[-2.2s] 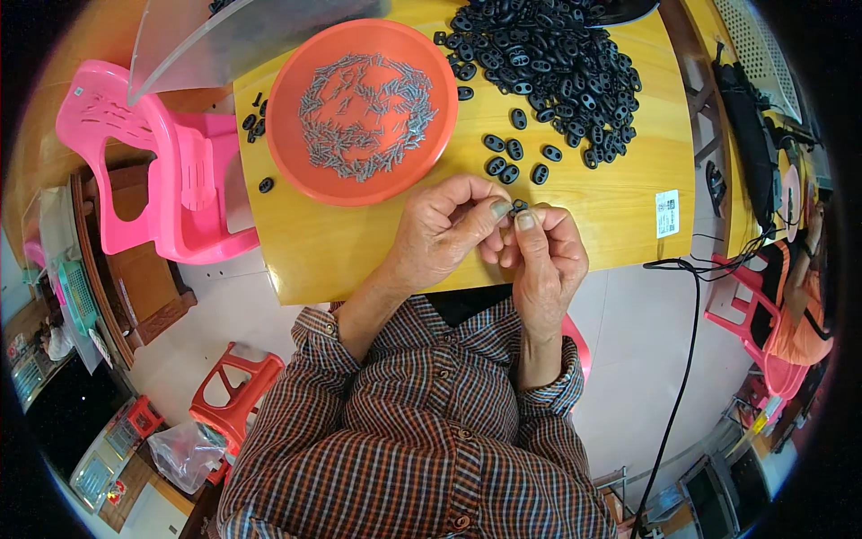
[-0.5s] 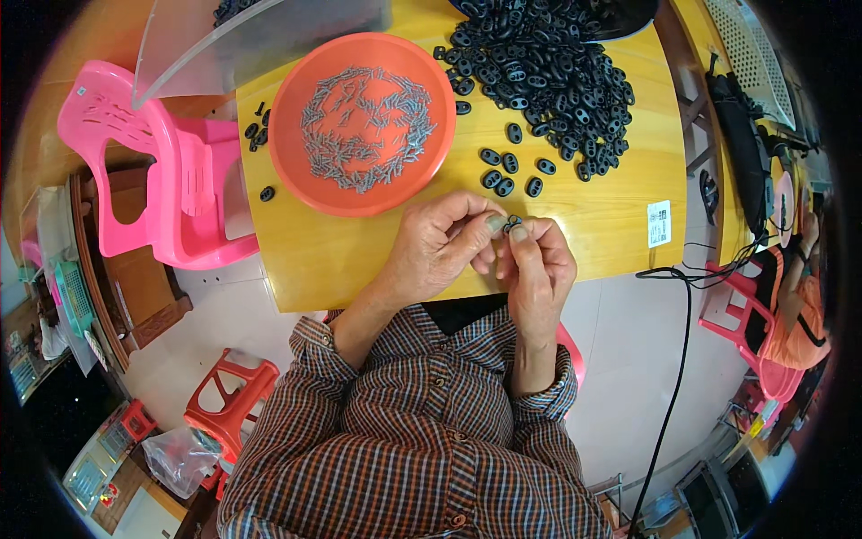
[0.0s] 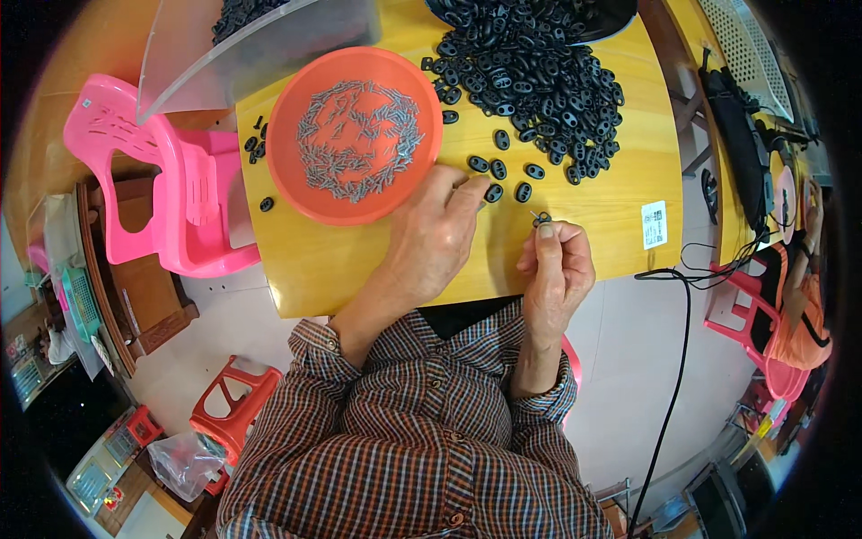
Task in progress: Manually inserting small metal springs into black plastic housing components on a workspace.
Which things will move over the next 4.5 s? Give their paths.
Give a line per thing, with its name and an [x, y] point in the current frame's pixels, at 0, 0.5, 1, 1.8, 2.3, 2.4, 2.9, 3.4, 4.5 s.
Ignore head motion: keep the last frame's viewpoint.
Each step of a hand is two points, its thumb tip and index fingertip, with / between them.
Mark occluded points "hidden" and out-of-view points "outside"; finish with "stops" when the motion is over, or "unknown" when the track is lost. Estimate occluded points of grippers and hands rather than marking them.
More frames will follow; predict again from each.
black oval plastic housing: [466, 184] [451, 182] [435, 180] [484, 213] [491, 217] [492, 218] [492, 217] [494, 212] [492, 219]
small black plastic plunger insert: [543, 218] [547, 216] [545, 215] [528, 222] [525, 221] [529, 222] [525, 223] [520, 219] [507, 226]
left hand: [470, 203]/[483, 182] [471, 201]/[481, 180] [433, 197]/[443, 164] [476, 225]/[481, 201] [481, 226]/[487, 206] [482, 227]/[488, 207] [479, 228]/[491, 208] [484, 223]/[495, 198] [487, 236]/[493, 201]
right hand: [549, 227]/[542, 233] [553, 225]/[544, 229] [553, 224]/[544, 229] [539, 230]/[530, 235] [534, 230]/[526, 234] [536, 230]/[528, 233] [531, 234]/[527, 231] [527, 229]/[520, 229] [515, 235]/[511, 246]

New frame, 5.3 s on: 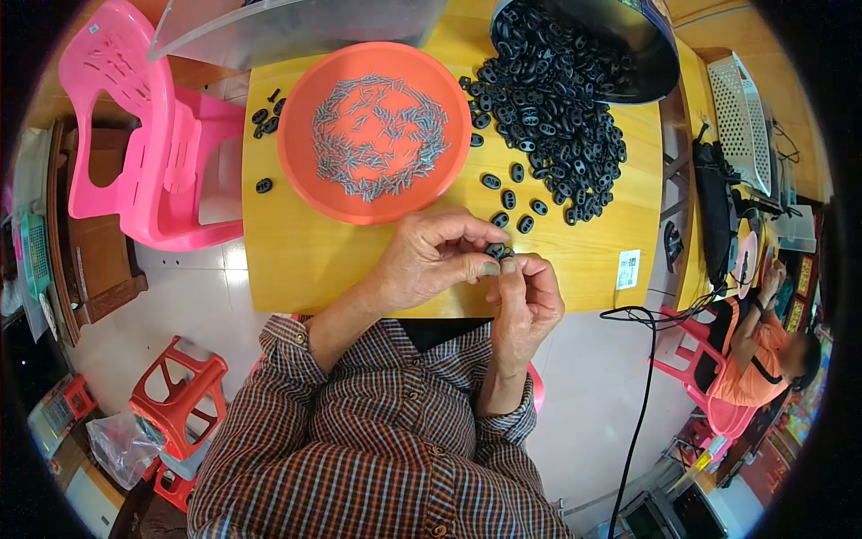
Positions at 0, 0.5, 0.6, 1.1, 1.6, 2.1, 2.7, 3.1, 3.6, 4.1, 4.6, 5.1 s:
black oval plastic housing: [496, 251] [497, 256] [496, 255] [498, 258] [494, 265] [492, 261] [492, 258] [494, 264] [493, 278] [493, 264] [458, 264] [443, 261]
left hand: [490, 266]/[500, 235] [492, 271]/[503, 242] [491, 270]/[503, 243] [487, 271]/[506, 247] [486, 275]/[503, 253] [487, 278]/[501, 252] [484, 274]/[499, 247] [484, 276]/[500, 254] [482, 284]/[500, 267] [483, 279]/[498, 253] [429, 229]/[436, 211] [374, 192]/[377, 180]
right hand: [511, 261]/[510, 269] [509, 267]/[510, 276] [509, 267]/[509, 277] [510, 270]/[509, 277] [507, 272]/[505, 275] [506, 268]/[502, 273] [507, 268]/[501, 272] [504, 274]/[503, 278] [501, 283]/[503, 284] [502, 274]/[498, 274] [467, 273]/[469, 275] [457, 267]/[464, 269]

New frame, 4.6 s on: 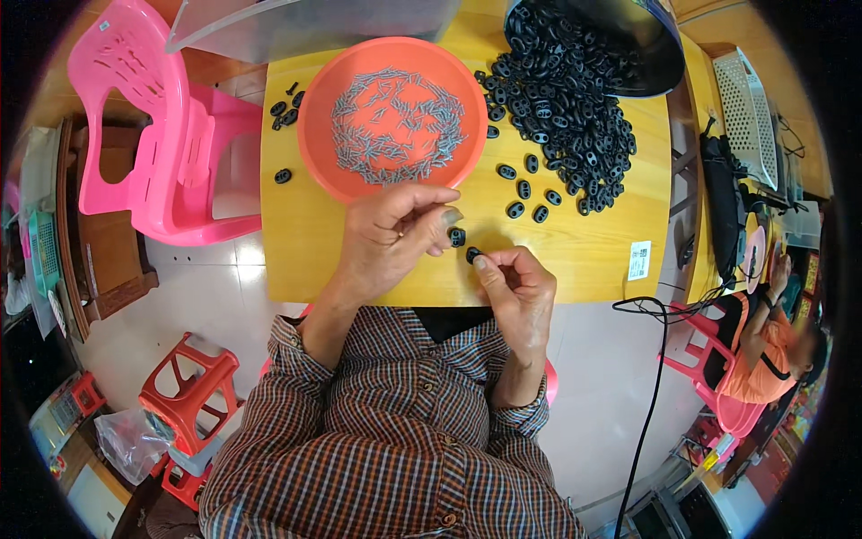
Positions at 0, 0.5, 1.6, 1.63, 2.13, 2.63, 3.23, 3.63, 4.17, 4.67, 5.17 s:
small metal spring: hidden hidden hidden hidden hidden hidden hidden [435, 203] [447, 219] [487, 251] hidden
left hand: [447, 219]/[453, 201] [392, 183]/[395, 171] [426, 213]/[419, 194] [426, 212]/[420, 194] [421, 203]/[416, 195] [416, 200]/[415, 193] [418, 186]/[415, 182] [424, 195]/[417, 191] [433, 217]/[437, 205] [472, 251]/[481, 241] [482, 254]/[486, 247]
right hand: [484, 264]/[485, 267] [473, 259]/[480, 261] [478, 253]/[486, 256] [478, 253]/[486, 256] [478, 254]/[486, 256] [475, 252]/[483, 252] [443, 237]/[450, 207] [439, 217]/[446, 209] [457, 221]/[452, 228] [499, 252]/[492, 258] [566, 208]/[570, 197]

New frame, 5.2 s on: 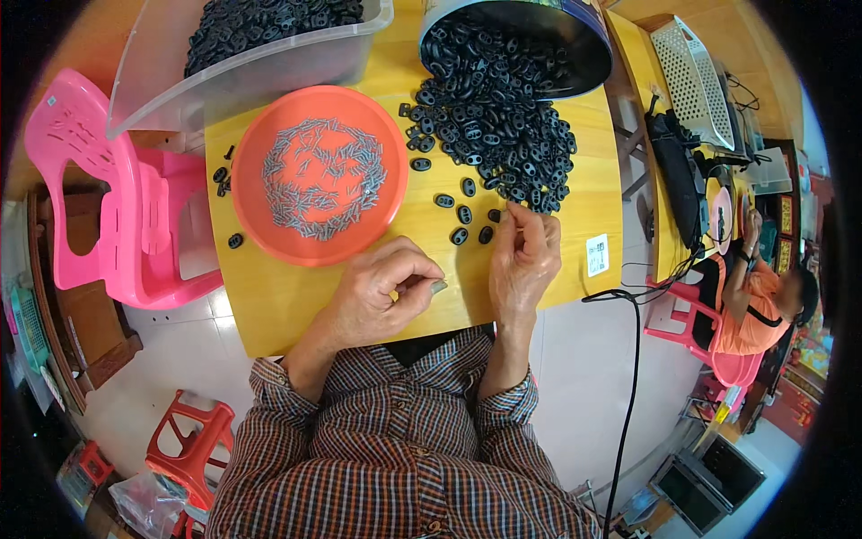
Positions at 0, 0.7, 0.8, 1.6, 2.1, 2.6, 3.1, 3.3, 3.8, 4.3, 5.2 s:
small black plastic plunger insert: hidden hidden hidden [441, 269] [437, 258] [448, 257] [445, 261] [445, 262] [445, 261] [438, 261] [484, 256]
left hand: [431, 284]/[433, 277] [430, 286]/[435, 278] [430, 286]/[434, 277] [426, 261]/[429, 253] [419, 253]/[424, 245] [421, 256]/[429, 250] [423, 258]/[430, 255] [424, 260]/[429, 256] [425, 260]/[428, 260] [423, 261]/[426, 262] [436, 249]/[444, 237]
right hand: [511, 220]/[512, 209] [506, 210]/[509, 205] [506, 210]/[510, 206] [455, 265]/[460, 241] [440, 271]/[443, 260] [457, 262]/[450, 258] [454, 267]/[449, 269] [453, 267]/[449, 270] [452, 270]/[457, 276] [446, 269]/[450, 275] [491, 260]/[486, 268]

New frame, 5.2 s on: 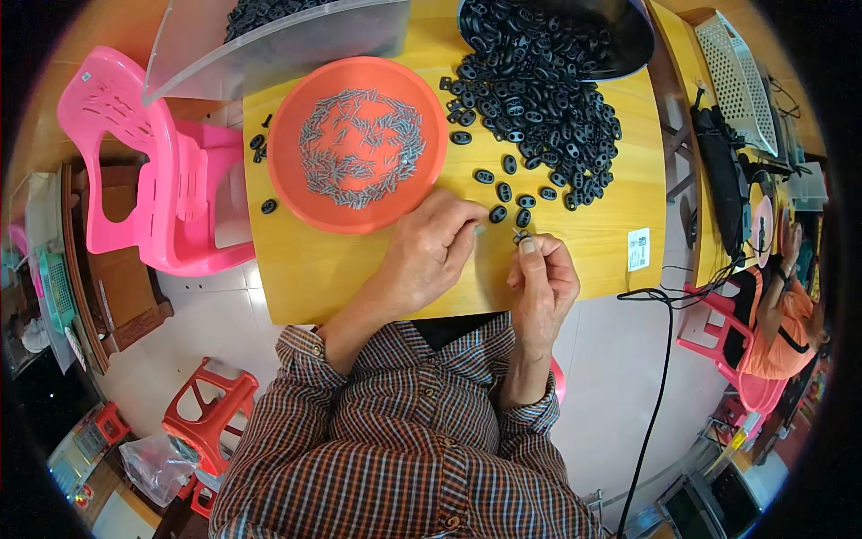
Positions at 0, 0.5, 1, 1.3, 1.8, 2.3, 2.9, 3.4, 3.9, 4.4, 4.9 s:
black oval plastic housing: [498, 213] [495, 213] [491, 213] [498, 219] [499, 222] [501, 229] [501, 238] [501, 249] [500, 261] [498, 255] [460, 245]
left hand: [472, 227]/[481, 214] [487, 231]/[495, 207] [480, 218]/[493, 198] [487, 228]/[503, 205] [490, 236]/[502, 207] [491, 241]/[506, 215] [487, 244]/[507, 224] [488, 259]/[507, 234] [490, 267]/[509, 250] [487, 269]/[503, 244] [450, 256]/[460, 236]
right hand: [528, 242]/[523, 250] [542, 240]/[536, 246] [536, 240]/[528, 244] [531, 240]/[521, 243] [525, 244]/[519, 246] [518, 246]/[515, 249] [518, 246]/[512, 252] [517, 255]/[511, 257] [513, 262]/[509, 265] [511, 260]/[503, 254] [549, 239]/[553, 237]

